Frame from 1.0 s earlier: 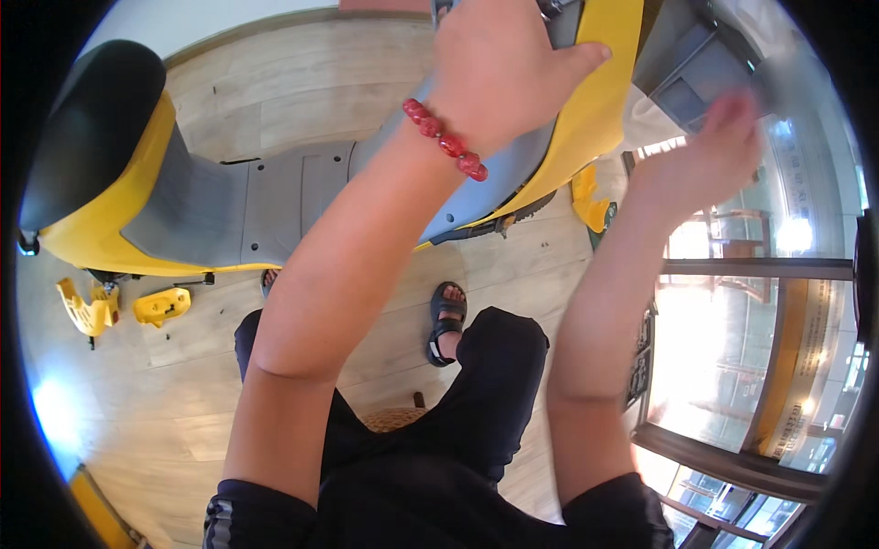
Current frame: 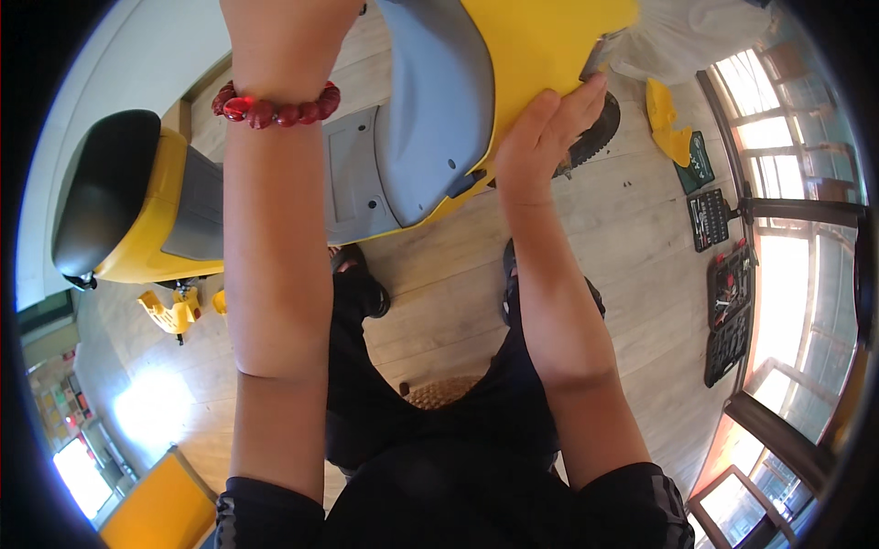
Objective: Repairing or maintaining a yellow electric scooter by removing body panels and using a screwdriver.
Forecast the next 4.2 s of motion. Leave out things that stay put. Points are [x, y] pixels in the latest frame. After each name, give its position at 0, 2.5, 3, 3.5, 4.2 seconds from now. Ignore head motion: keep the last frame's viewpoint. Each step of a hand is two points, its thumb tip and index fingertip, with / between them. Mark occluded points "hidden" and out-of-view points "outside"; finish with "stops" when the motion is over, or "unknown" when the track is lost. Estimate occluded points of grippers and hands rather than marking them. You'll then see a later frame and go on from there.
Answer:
right hand: [551, 96]/[606, 83] [464, 139]/[533, 127] [468, 139]/[536, 132] [458, 137]/[576, 108] [490, 136]/[589, 99]

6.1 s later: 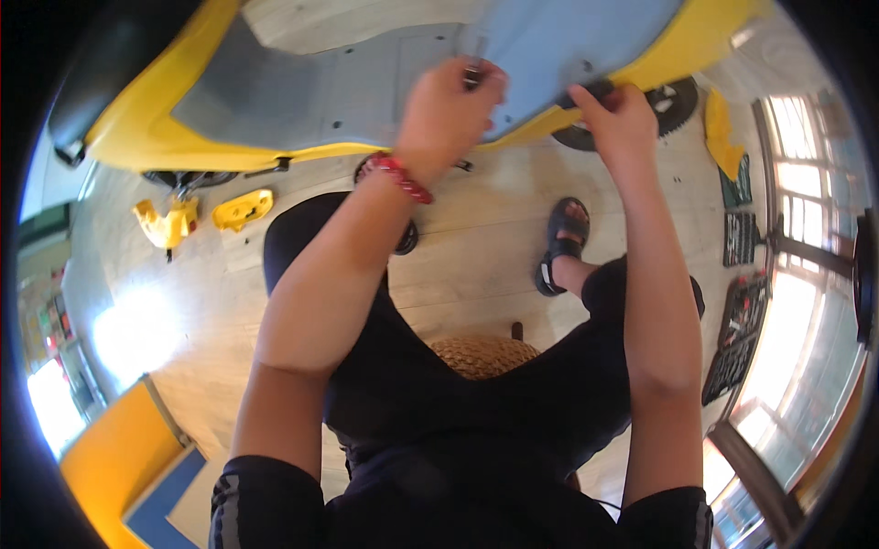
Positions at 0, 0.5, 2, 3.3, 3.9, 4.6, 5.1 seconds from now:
black-handled screwdriver: [472, 77] [495, 131] [551, 178] [552, 243] [557, 245] [533, 257] [519, 217]
left hand: [498, 78]/[496, 85] [508, 82]/[525, 110] [402, 130]/[409, 161] [440, 38]/[426, 24] [442, 40]/[427, 27] [449, 28]/[429, 38] [446, 30]/[439, 37]
right hand: [574, 92]/[604, 108] [507, 200]/[503, 195] [574, 191]/[583, 191] [571, 244]/[573, 238] [574, 248]/[577, 241] [557, 258]/[569, 258] [544, 220]/[551, 221]

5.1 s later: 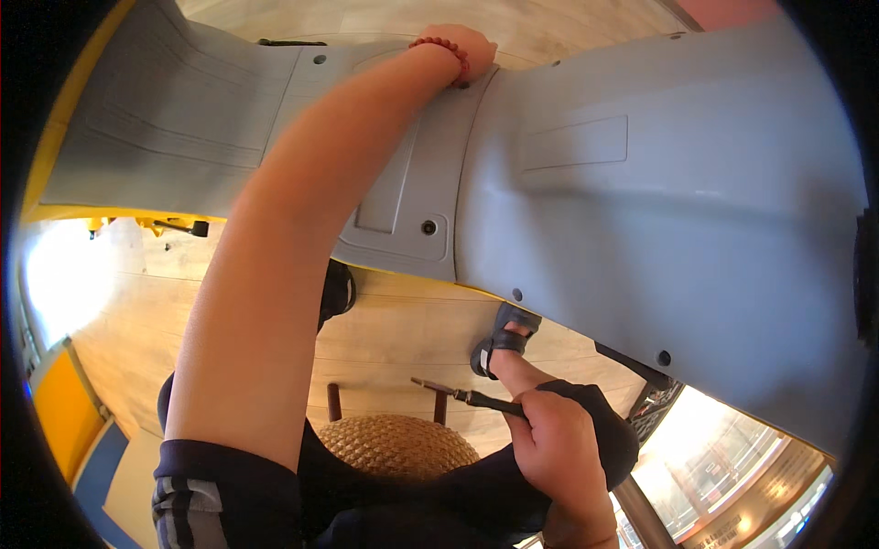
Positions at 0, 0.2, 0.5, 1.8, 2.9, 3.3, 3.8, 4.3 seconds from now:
black-handled screwdriver: [492, 404] [515, 384] [468, 306] [378, 217] [517, 283] [600, 317] [565, 293] [635, 326]
left hand: [474, 53]/[460, 55] [442, 88]/[437, 76] [448, 331]/[472, 316] [378, 255]/[342, 238] [512, 314]/[462, 305] [576, 341]/[530, 326] [553, 327]/[513, 307] [615, 360]/[574, 341]
right hand: [518, 419]/[525, 422] [510, 397]/[517, 391] [453, 339]/[451, 352] [288, 48]/[317, 64] [425, 36]/[446, 46] [442, 35]/[453, 43] [460, 35]/[472, 48] [439, 68]/[451, 67]

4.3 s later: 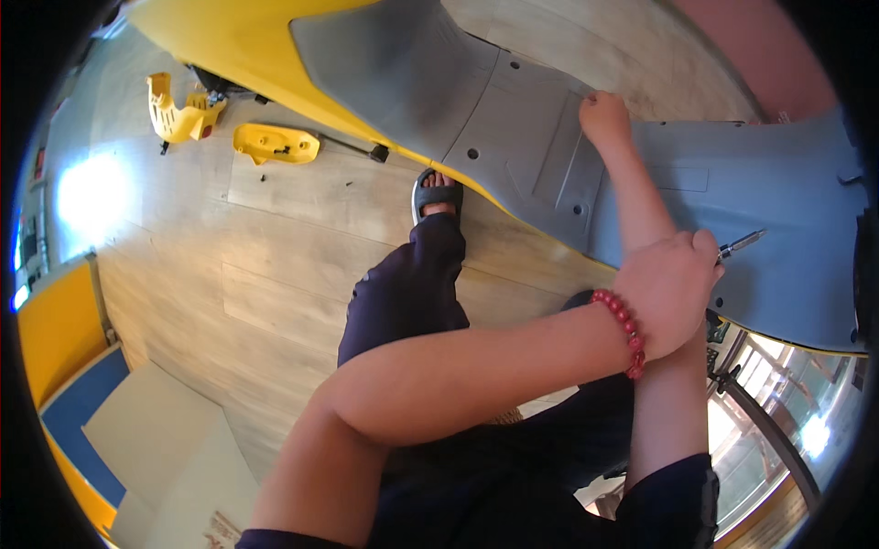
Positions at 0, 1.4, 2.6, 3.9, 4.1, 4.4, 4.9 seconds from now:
black-handled screwdriver: [720, 255] [768, 261] [641, 263] [643, 323] [637, 319] [634, 328] [630, 329]
left hand: [711, 273]/[692, 263] [727, 297]/[725, 275] [631, 278]/[621, 257] [677, 542]/[675, 523] outside outside outside
right hand: [586, 98]/[590, 99] [455, 155]/[484, 109] [665, 418]/[674, 411] [625, 332]/[604, 339] [616, 333]/[593, 339] [614, 344]/[595, 348] [605, 349]/[588, 349]

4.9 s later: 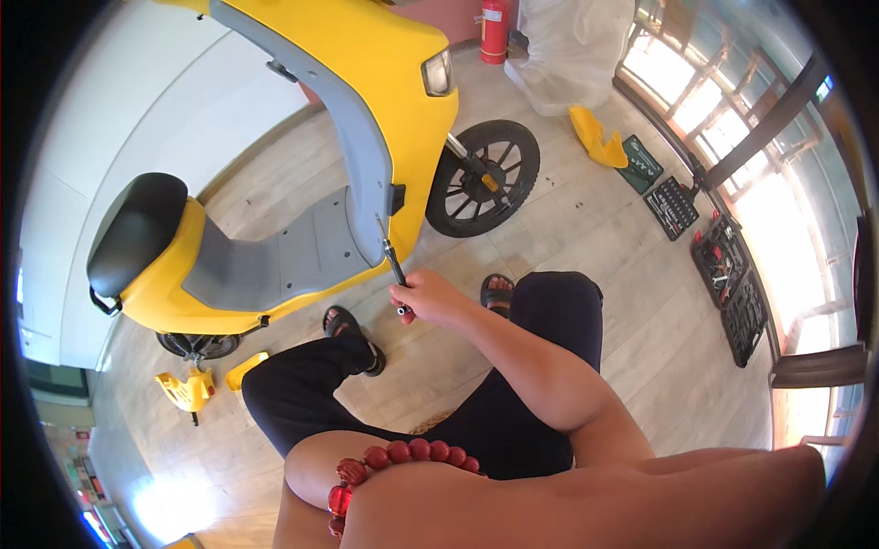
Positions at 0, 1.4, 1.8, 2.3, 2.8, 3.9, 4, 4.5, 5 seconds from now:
black-handled screwdriver: [394, 264] [437, 346] [433, 361] [432, 366] [432, 368] [418, 374] stops
left hand: outside [273, 431]/[264, 408] [267, 440]/[257, 422] [268, 439]/[257, 422] [269, 439]/[255, 422] [264, 446]/[241, 424] stops
right hand: [391, 290]/[396, 303] [445, 350]/[462, 341] [448, 363]/[458, 358] [451, 362]/[454, 361] [452, 364]/[454, 363] [441, 375]/[441, 373] [439, 376]/[437, 374] [438, 383]/[432, 375] [437, 383]/[431, 375]

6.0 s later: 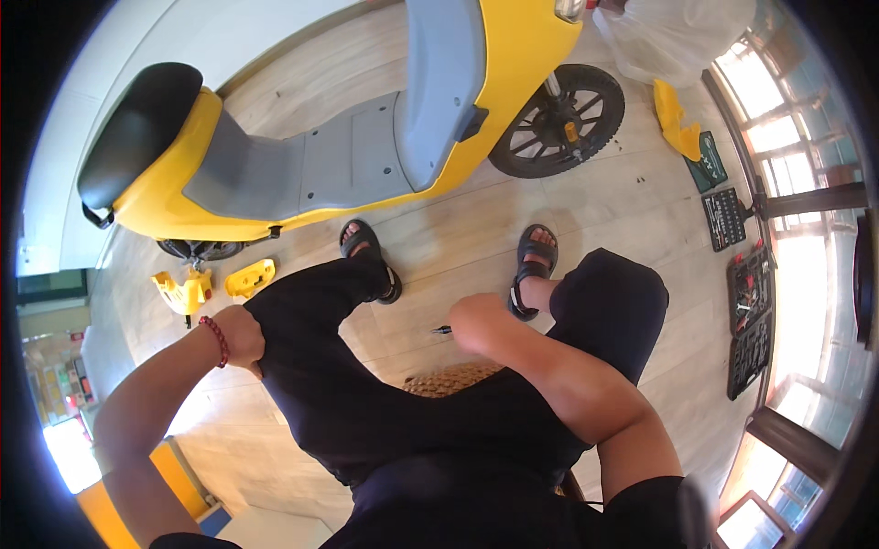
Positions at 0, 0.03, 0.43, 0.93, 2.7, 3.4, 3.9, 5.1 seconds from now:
black-handled screwdriver: [446, 329] [446, 329] [448, 330] [445, 330] [464, 325] stops
right hand: [470, 341]/[466, 332] [470, 341]/[467, 332] [473, 339]/[470, 332] [472, 340]/[468, 332] [476, 332]/[490, 323] unknown

